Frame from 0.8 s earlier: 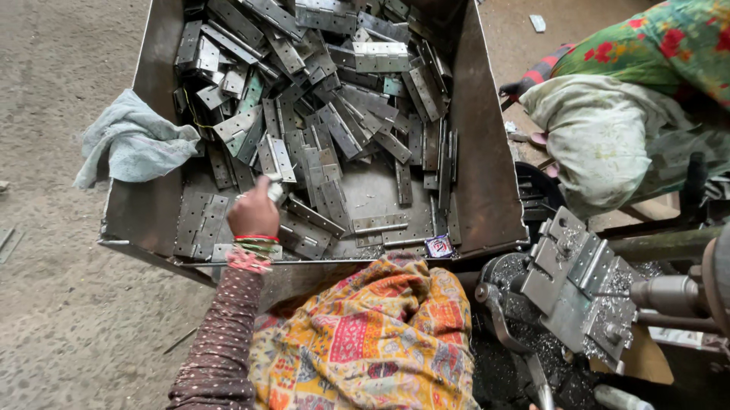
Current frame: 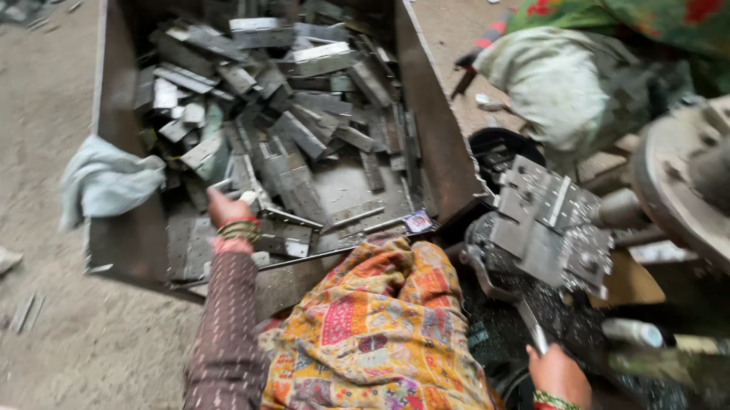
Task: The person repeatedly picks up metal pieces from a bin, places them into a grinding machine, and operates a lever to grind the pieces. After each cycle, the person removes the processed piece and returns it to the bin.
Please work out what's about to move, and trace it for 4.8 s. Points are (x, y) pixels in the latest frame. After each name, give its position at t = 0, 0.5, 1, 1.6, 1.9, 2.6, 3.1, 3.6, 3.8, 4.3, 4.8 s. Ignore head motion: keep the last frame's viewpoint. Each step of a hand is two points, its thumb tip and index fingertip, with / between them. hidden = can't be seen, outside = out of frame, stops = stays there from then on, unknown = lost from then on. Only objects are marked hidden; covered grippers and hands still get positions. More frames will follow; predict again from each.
steel hinge: (228, 188) (474, 247) (554, 270) (553, 251) (553, 250) (552, 236) (551, 234) (551, 231) (560, 218) (564, 211) (562, 212)
steel hinge: (558, 203) (558, 203) (558, 203) (566, 196) (566, 196) (565, 185) hidden hidden hidden hidden hidden
metal machine lever: (532, 326) (533, 333) (535, 331) (523, 336) (529, 330) (526, 332) (524, 329) (519, 332) (520, 332) (522, 332) (520, 338)
left hand: (237, 193)/(218, 185) (430, 248)/(441, 223) (533, 304)/(538, 270) (534, 280)/(534, 263) (536, 275)/(537, 257) (538, 258)/(537, 244) (537, 258)/(536, 242) (535, 259)/(534, 245) (545, 247)/(541, 233) (542, 240)/(538, 234) (541, 241)/(535, 236)
right hand: (528, 345)/(546, 357) (519, 353)/(538, 365) (521, 352)/(540, 361) (511, 355)/(522, 368) (514, 349)/(534, 361) (513, 350)/(530, 362) (509, 351)/(527, 364) (506, 351)/(525, 363) (507, 347)/(524, 359) (508, 353)/(526, 367) (513, 350)/(526, 359)

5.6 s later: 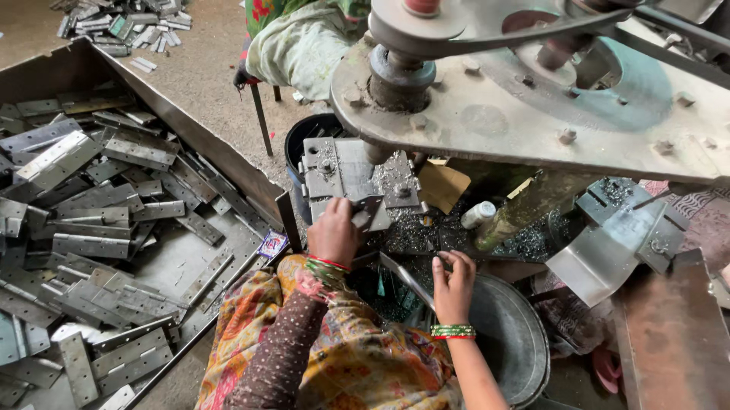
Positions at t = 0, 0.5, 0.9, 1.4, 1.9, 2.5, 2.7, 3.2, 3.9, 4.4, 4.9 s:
steel hinge: (365, 212) (355, 202) (361, 212) (361, 203) (362, 200) (358, 180) (357, 173) (355, 165) (346, 167) (338, 168) (338, 168)
metal machine lever: (407, 280) (407, 280) (407, 280) (407, 280) (397, 278) (398, 273) (398, 289) (398, 278) (411, 259) stops
left hand: (351, 220)/(347, 208) (353, 212)/(350, 203) (359, 237)/(354, 218) (364, 228)/(355, 214) (360, 226)/(355, 216) (364, 211)/(360, 207) (364, 201)/(359, 193) (357, 204)/(355, 200) (251, 315)/(241, 295) (244, 335)/(273, 318) (233, 348)/(261, 324)
right hand: (437, 263)/(442, 258) (434, 263)/(437, 260) (431, 265)/(435, 262) (410, 282)/(423, 276) (402, 299)/(418, 287) (401, 297)/(420, 287) (398, 302)/(418, 298) (401, 298)/(419, 291) (442, 337)/(440, 320) (472, 381)/(467, 374) (559, 371)/(546, 348)

